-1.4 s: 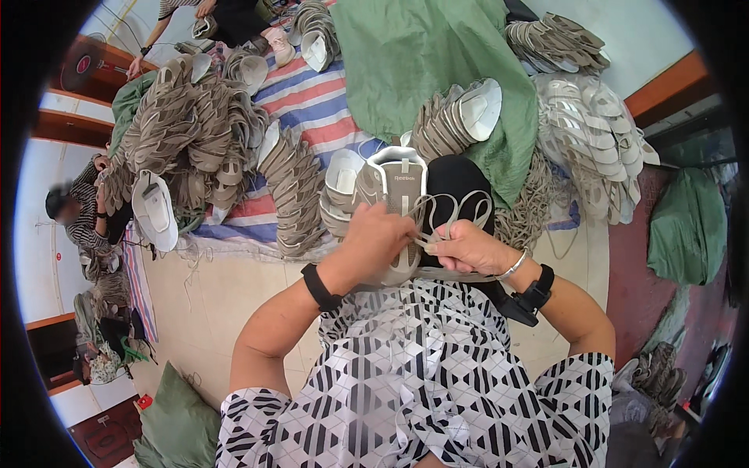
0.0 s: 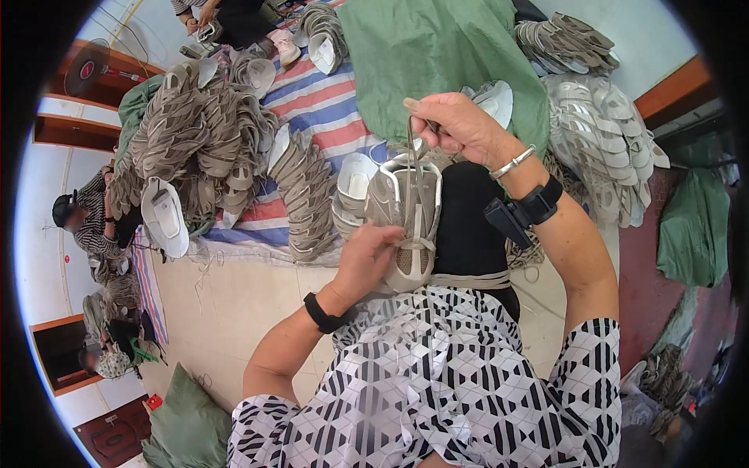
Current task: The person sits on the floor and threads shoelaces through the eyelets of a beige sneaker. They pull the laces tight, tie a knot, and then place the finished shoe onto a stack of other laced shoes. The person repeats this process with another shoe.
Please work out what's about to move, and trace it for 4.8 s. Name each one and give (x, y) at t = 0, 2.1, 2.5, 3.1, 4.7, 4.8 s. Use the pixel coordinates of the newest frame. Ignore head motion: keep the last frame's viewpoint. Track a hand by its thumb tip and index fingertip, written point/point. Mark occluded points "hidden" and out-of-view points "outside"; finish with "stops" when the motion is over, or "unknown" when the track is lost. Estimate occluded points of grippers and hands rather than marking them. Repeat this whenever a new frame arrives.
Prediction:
beige shoelace: (415, 216) (410, 235) (412, 233) (415, 236) (406, 233) (406, 231)
left hand: (391, 247)/(399, 233) (152, 280)/(149, 281) (342, 188)/(349, 182) (387, 222)/(390, 230) (389, 226)/(393, 218) (388, 227)/(390, 218)
right hand: (409, 103)/(419, 128) (603, 324)/(607, 316) (540, 202)/(537, 206) (440, 228)/(446, 225) (431, 230)/(431, 224) (429, 229)/(429, 223)

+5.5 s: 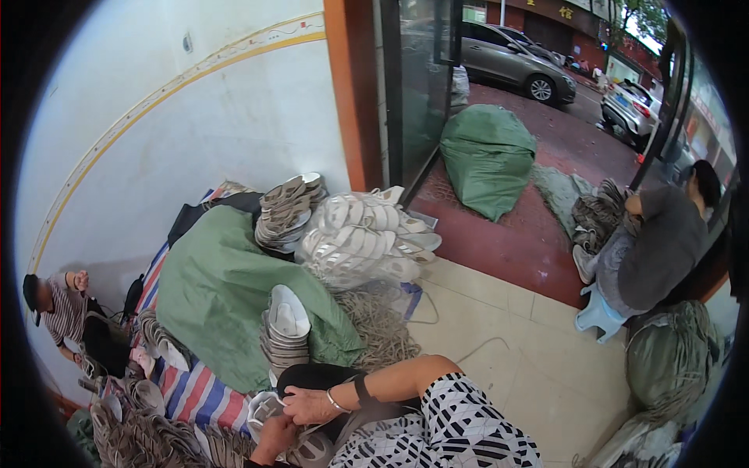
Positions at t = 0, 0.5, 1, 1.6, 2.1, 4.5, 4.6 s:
beige sneaker upper: (288, 431) (288, 438) (301, 430) (303, 428) (299, 432) (285, 432) (285, 432)
left hand: (295, 424)/(293, 423) (259, 428)/(262, 430) outside (280, 443)/(277, 433) (282, 462)/(262, 449) (213, 455)/(214, 453) (214, 460)/(215, 458)
right hand: (305, 424)/(305, 421) (295, 440)/(290, 433) (369, 247)/(364, 250) (325, 429)/(323, 428) (348, 438)/(346, 436) (304, 412)/(303, 409) (303, 405)/(303, 402)

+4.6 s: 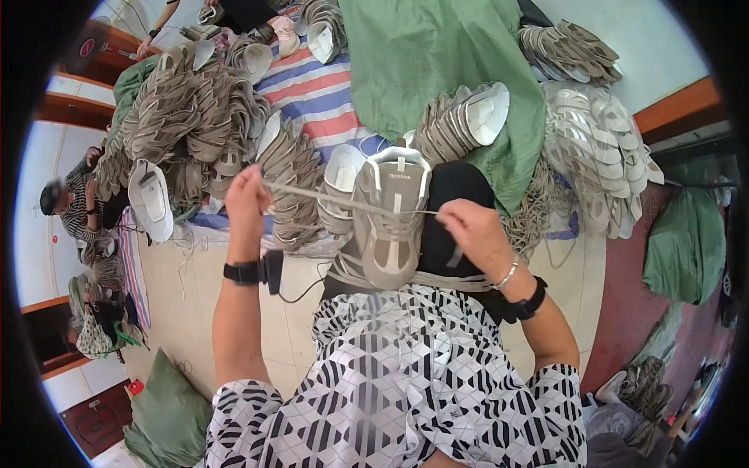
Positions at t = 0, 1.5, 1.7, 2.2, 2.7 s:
left hand: (269, 169)/(274, 166) (369, 219)/(371, 225) (370, 221)/(370, 229) (378, 216)/(373, 219) (368, 222)/(378, 209)
right hand: (446, 217)/(447, 214) (427, 222)/(433, 224) (426, 223)/(432, 221) stops

